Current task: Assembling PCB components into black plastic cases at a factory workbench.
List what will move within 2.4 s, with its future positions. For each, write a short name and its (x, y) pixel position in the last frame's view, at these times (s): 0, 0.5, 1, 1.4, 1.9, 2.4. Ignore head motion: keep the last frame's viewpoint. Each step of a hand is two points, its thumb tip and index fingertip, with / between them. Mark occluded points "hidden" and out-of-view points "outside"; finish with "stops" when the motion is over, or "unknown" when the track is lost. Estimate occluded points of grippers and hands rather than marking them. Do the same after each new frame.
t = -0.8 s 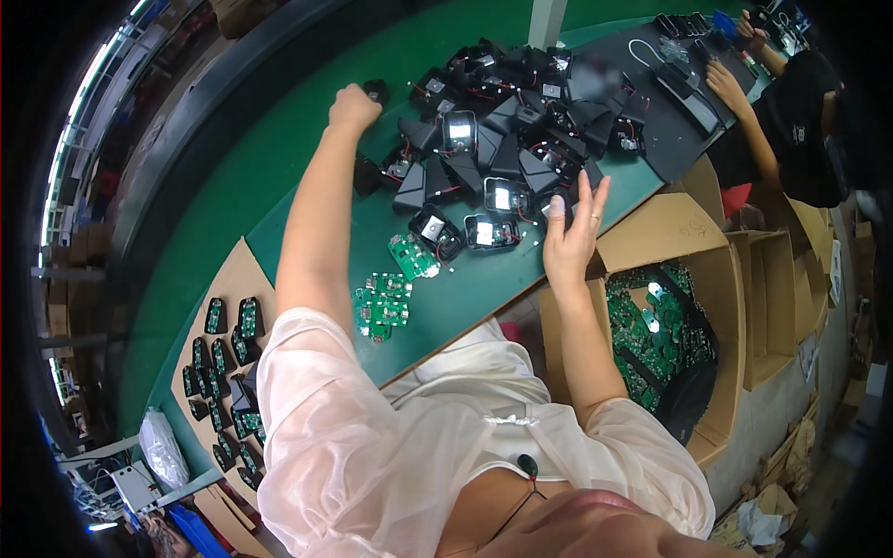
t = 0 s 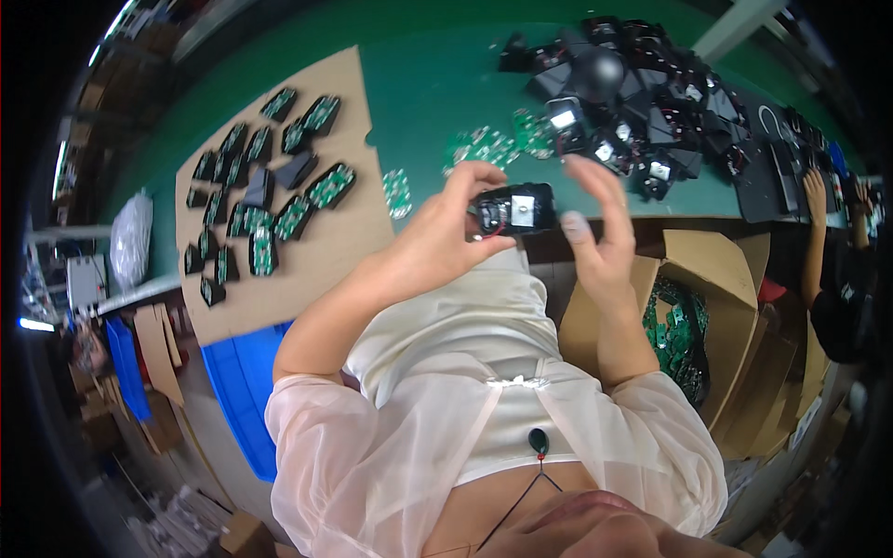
black plastic case: (512, 209) (443, 326) (411, 311) (385, 291) (411, 312) (407, 304)
green circuit board: (398, 193) (398, 193) (398, 193) (430, 200) (381, 297) (404, 304)
left hand: (506, 245)/(499, 181) (443, 320)/(445, 283) (395, 307)/(411, 281) (377, 296)/(377, 262) (399, 300)/(395, 268) (404, 305)/(407, 278)
right hand: (569, 206)/(577, 162) (430, 317)/(417, 294) (421, 193)/(387, 175) (450, 196)/(431, 177) (404, 298)/(410, 279) (421, 308)/(424, 279)

